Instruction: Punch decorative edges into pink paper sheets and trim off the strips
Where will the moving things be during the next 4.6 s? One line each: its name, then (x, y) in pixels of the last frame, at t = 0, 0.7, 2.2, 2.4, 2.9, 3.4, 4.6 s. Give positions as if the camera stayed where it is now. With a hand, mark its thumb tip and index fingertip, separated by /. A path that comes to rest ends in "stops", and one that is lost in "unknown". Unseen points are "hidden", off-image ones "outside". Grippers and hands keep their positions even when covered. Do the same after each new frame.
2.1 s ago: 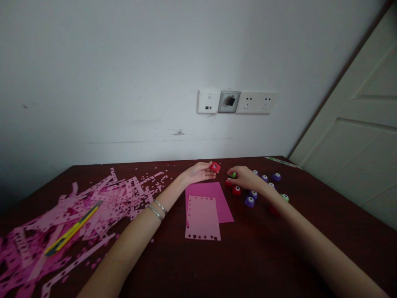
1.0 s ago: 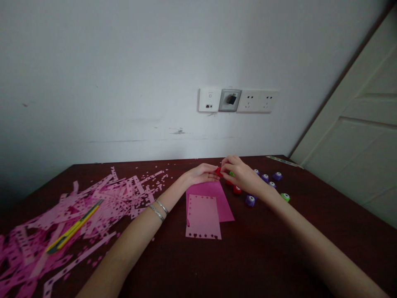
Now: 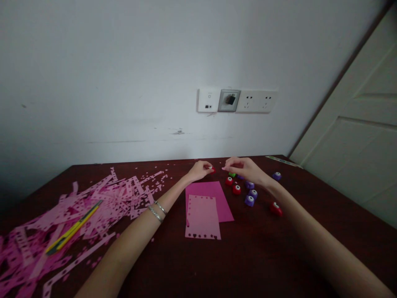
green craft punch: (233, 175) (233, 175) (233, 175) (233, 173) (234, 161) (223, 168) (222, 168)
green craft punch: hidden hidden (245, 171) (245, 171) (245, 171) hidden (248, 161)
purple craft punch: hidden hidden (241, 174) (241, 174) (247, 164) (235, 175) (235, 176)
left hand: (215, 171)/(215, 171) (217, 172)/(220, 174) (200, 166)/(201, 162) (234, 171)/(229, 166) (230, 164)/(236, 163) (221, 171)/(224, 169) (243, 159)/(248, 162)
right hand: (226, 169)/(227, 172) (227, 176)/(226, 179) (242, 177)/(237, 172) (241, 177)/(238, 173) (250, 163)/(245, 166) (235, 178)/(233, 174) (262, 168)/(253, 164)

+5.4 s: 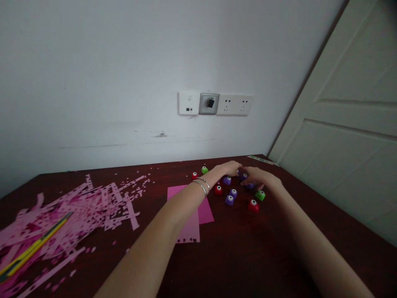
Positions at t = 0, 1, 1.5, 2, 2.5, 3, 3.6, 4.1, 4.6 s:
light pink punched paper sheet: (190, 227) (190, 227) (190, 227) (190, 227) (190, 227) (190, 227) (186, 219) (187, 211) (188, 209)
purple craft punch: hidden hidden hidden (256, 173) (261, 164) (257, 179) (258, 187) (258, 187) (254, 185)
purple craft punch: (230, 199) (230, 199) (230, 199) (229, 192) (228, 183) (228, 193) (227, 204) stops
purple craft punch: (233, 194) (233, 194) (233, 194) (237, 188) (237, 177) (236, 198) stops
left hand: (239, 175)/(243, 172) (229, 171)/(230, 169) (227, 175)/(228, 171) (240, 199)/(237, 191) (232, 176)/(237, 174) (238, 201)/(237, 197) (196, 242)/(199, 222) (185, 237)/(191, 213) (200, 194)/(194, 169)
right hand: (244, 183)/(240, 172) (242, 174)/(238, 172) (238, 183)/(237, 178) (252, 175)/(252, 170) (261, 163)/(253, 162) (254, 181)/(255, 181) (261, 218)/(268, 188) (247, 211)/(259, 182) (241, 200)/(252, 171)

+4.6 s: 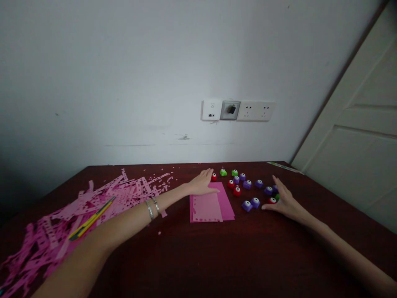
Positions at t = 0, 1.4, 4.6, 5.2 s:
yellow utility knife: (92, 219) (92, 219) (13, 212) (178, 185)
red craft punch: (214, 176) hidden (188, 174) (188, 174)
green craft punch: (223, 172) (204, 164) hidden hidden
green craft punch: (234, 173) (208, 164) hidden hidden
left hand: (220, 193)/(214, 169) (206, 172)/(203, 160) (72, 199)/(66, 204) (177, 191)/(180, 188)
right hand: (261, 204)/(273, 176) (214, 174)/(215, 158) (243, 184)/(243, 178) (227, 185)/(224, 182)

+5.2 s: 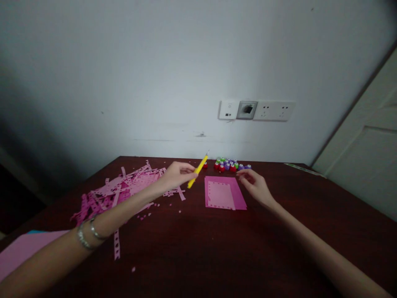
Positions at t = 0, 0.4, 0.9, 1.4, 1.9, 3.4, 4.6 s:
light pink punched paper sheet: (220, 195) (220, 195) (221, 196) (219, 236) (227, 242) (237, 246) (236, 246)
yellow utility knife: (198, 171) (227, 182) (246, 187) (245, 189) (248, 201) (248, 228) (247, 231)
left hand: (198, 176)/(199, 174) (226, 193)/(227, 192) (219, 210)/(217, 206) (196, 228)/(211, 232) (228, 284)/(235, 259) (232, 255)/(238, 224) (238, 255)/(242, 223)
right hand: (240, 178)/(238, 176) (220, 183)/(217, 187) (243, 180)/(239, 186) (243, 184)/(238, 188) (249, 207)/(248, 207) (262, 249)/(245, 224) (263, 255)/(247, 230)

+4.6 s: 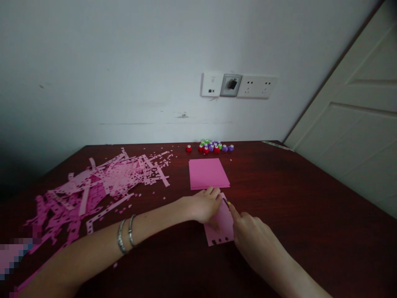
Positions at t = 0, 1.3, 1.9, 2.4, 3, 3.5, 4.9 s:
light pink punched paper sheet: (220, 221) (220, 220) (221, 220) (220, 219) (220, 232) (224, 222) (221, 222)
yellow utility knife: (230, 206) (238, 224) (247, 242) (253, 234) (261, 224) (250, 216) (236, 208)
left hand: (222, 229)/(225, 200) (223, 230)/(224, 198) (221, 231)/(224, 196) (222, 228)/(220, 197) (213, 241)/(220, 234) (215, 224)/(221, 218) (231, 230)/(231, 201)
right hand: (243, 225)/(230, 206) (259, 256)/(237, 227) (271, 283)/(242, 248) unknown

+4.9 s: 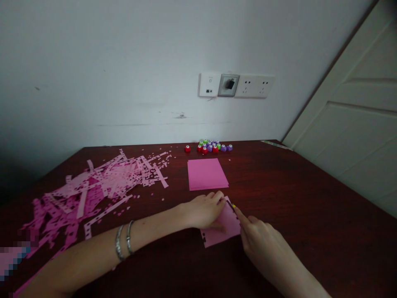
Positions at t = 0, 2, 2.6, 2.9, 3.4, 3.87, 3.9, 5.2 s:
light pink punched paper sheet: (220, 223) (220, 221) (228, 259) (222, 223) (216, 213) stops
yellow utility knife: (234, 209) hidden (260, 230) (259, 226) (251, 221) (234, 204) (235, 204) (227, 198)
left hand: (230, 230)/(230, 201) (225, 229)/(228, 196) (209, 235)/(222, 240) (213, 247)/(209, 235) (215, 220)/(217, 218) (219, 216)/(222, 205) (219, 216)/(222, 205) (217, 212)/(222, 203)

